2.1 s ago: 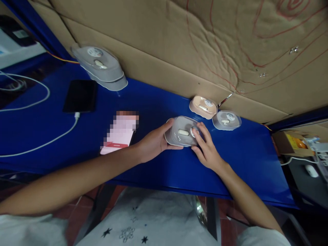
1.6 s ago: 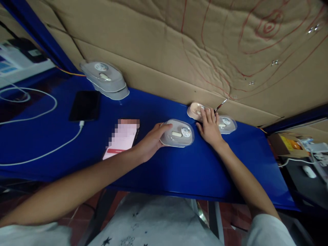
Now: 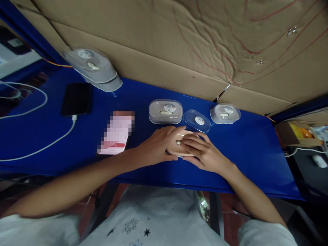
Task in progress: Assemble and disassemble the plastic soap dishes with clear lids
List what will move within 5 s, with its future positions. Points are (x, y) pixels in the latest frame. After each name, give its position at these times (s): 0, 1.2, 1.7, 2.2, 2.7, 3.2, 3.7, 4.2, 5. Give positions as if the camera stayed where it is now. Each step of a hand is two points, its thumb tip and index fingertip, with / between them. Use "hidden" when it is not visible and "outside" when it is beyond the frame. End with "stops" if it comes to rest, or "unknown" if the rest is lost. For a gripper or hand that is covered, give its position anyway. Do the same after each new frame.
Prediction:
peach slotted soap tray: (181, 143) (199, 124) (199, 124) (199, 124) (199, 124) (199, 124) (199, 124) (199, 124) (186, 129)
small cream soap dish base: (180, 146) (191, 158) (190, 140) (190, 140) (190, 140) (190, 140) (190, 140) (189, 149) (187, 138)
small clear lid of gray dish: (226, 112) (225, 113) (233, 125) (226, 119) (231, 118) stops
small gray slotted soap tray: (225, 115) (222, 116) (224, 127) (191, 143) (189, 141) (220, 145) (236, 138) stops
small cream soap dish base: hidden hidden hidden (195, 146) (193, 145) (198, 161) (194, 164) (225, 160) (234, 167)
left hand: (179, 159)/(186, 128) (178, 165)/(182, 159) (186, 164)/(191, 133) (187, 158)/(183, 127) (185, 159)/(186, 125) (187, 178)/(196, 138) (185, 185)/(200, 147) (178, 158)/(186, 131) (182, 137)/(179, 118)
right hand: (184, 160)/(177, 148) (219, 124)/(223, 109) (218, 137)/(227, 112) (216, 131)/(226, 106) (200, 162)/(199, 125) (222, 157)/(218, 141) (195, 182)/(193, 161) (215, 166)/(213, 152) (195, 146)/(188, 140)

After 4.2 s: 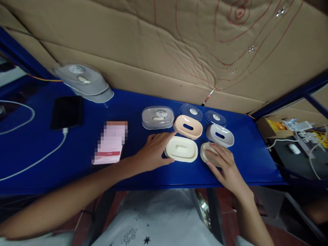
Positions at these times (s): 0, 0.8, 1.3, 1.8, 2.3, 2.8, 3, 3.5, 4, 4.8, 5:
clear lid of peach dish: (191, 112) (191, 112) (192, 108) (179, 129) (174, 132) (173, 133) (173, 133) (184, 121) (181, 102) stops
peach slotted soap tray: (188, 127) (178, 131) (177, 135) (177, 137) (173, 136) (173, 136) (173, 136) (183, 124) (180, 106) stops
small cream soap dish base: (182, 149) (179, 139) (178, 137) (177, 137) hidden hidden hidden hidden hidden hidden hidden
small gray slotted soap tray: (220, 135) (220, 135) (220, 135) (220, 135) (220, 135) (220, 135) (220, 135) (220, 135) (218, 135) (216, 134) (211, 131)
small cream soap dish base: (213, 154) (217, 156) (217, 156) (217, 156) (217, 156) (217, 156) (217, 156) (217, 156) (217, 156) (188, 154) (180, 144)
left hand: (173, 160)/(178, 133) (174, 139)/(171, 123) (170, 134)/(172, 129) (166, 130)/(172, 130) (166, 126)/(174, 128) (162, 125)/(174, 129) (164, 125)/(174, 127) (157, 120)/(158, 115) (170, 135)/(173, 131) (178, 173)/(179, 139) (171, 162)/(174, 138)
right hand: (208, 163)/(204, 150) (188, 146)/(181, 141) (190, 119)/(193, 104) (192, 132)/(185, 123) (188, 145)/(179, 135) (184, 150)/(177, 140) (182, 151)/(177, 136) (186, 133)/(184, 119) (215, 135)/(214, 121) (190, 138)/(187, 126) (195, 134)/(195, 121)

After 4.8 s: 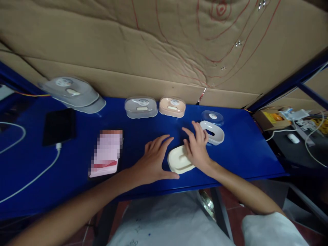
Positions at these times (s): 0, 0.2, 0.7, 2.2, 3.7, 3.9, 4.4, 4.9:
large clear lid: (141, 105) (141, 105) (141, 105) (141, 105) (172, 144) (178, 138) (197, 121) (197, 121)
large gray slotted soap tray: (141, 109) (141, 109) (141, 109) (141, 109) (172, 148) (175, 148) (169, 143) (179, 131)
large cream soap dish base: hidden hidden hidden hidden hidden (175, 149) (171, 151) (170, 169)
small clear lid of gray dish: (212, 118) (212, 118) (212, 118) (175, 139) (207, 108) stops
small gray slotted soap tray: (212, 133) (207, 130) (182, 138) (173, 143) (207, 111) stops
small cream soap dish base: (182, 159) (175, 149) (173, 146) (170, 144) hidden hidden hidden hidden
left hand: (178, 177)/(177, 142) (170, 166)/(172, 141) (167, 139)/(171, 135) (163, 133)/(171, 133) (171, 161)/(174, 132) (169, 162)/(171, 131) (172, 158)/(164, 125) (166, 161)/(168, 137)
right hand: (187, 140)/(183, 128) (192, 135)/(191, 122) (183, 154)/(180, 129) (180, 149)/(179, 127) (176, 163)/(171, 135) (183, 147)/(179, 129) (178, 157)/(171, 144) (183, 143)/(178, 133)

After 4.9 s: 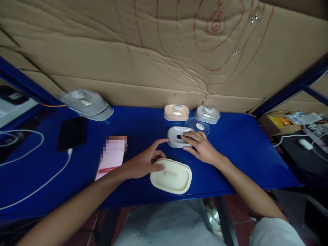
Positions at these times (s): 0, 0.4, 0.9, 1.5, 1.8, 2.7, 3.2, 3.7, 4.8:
large clear lid: (198, 126) (198, 126) (192, 125) (154, 117) stops
large gray slotted soap tray: (180, 137) (155, 135) stops
large cream soap dish base: (171, 176) (170, 162) (172, 163) (164, 176) (162, 163) (149, 161) stops
clear lid of peach dish: (176, 111) (176, 111) (176, 111) (169, 110) (192, 123) (181, 115) stops
peach slotted soap tray: (176, 114) (176, 114) (176, 114) (168, 113) (191, 126) (190, 151) (190, 143) (184, 129) (184, 129)
small clear lid of gray dish: (208, 113) (208, 113) (208, 113) (208, 113) (208, 113) (208, 113) (208, 113) (208, 113) (208, 122)
small gray slotted soap tray: (207, 116) (207, 116) (207, 116) (207, 116) (207, 116) (207, 116) (207, 116) (207, 116) (180, 154)
left hand: (168, 167)/(169, 143) (167, 155)/(168, 148) (173, 170)/(177, 150) (165, 186)/(170, 161) (163, 171)/(166, 151) (184, 178)/(191, 161) (182, 174)/(188, 160) (187, 192)/(192, 174) (183, 171)/(181, 148)
right hand: (184, 149)/(180, 139) (179, 180)/(170, 157) (191, 138)/(188, 131) (175, 116)/(168, 111) (193, 134)/(195, 123) (195, 167)/(189, 146) (203, 146)/(194, 143) (196, 135)/(189, 126) (206, 134)/(208, 120)

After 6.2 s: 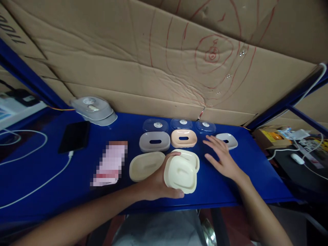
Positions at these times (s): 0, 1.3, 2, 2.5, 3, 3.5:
large gray slotted soap tray: (155, 141) (155, 141) (155, 141) (149, 139) (143, 162) (144, 163)
small cream soap dish base: (181, 174) (217, 160) stops
left hand: (184, 199)/(181, 154) (151, 191)/(156, 170) (147, 184)/(137, 159) (144, 177)/(129, 159) (134, 172)/(130, 158) (135, 169)/(139, 159)
right hand: (210, 153)/(206, 141) (220, 172)/(216, 156) (181, 160)/(174, 151) (161, 148)/(156, 145) (161, 174)/(150, 169) (157, 137)/(152, 127)

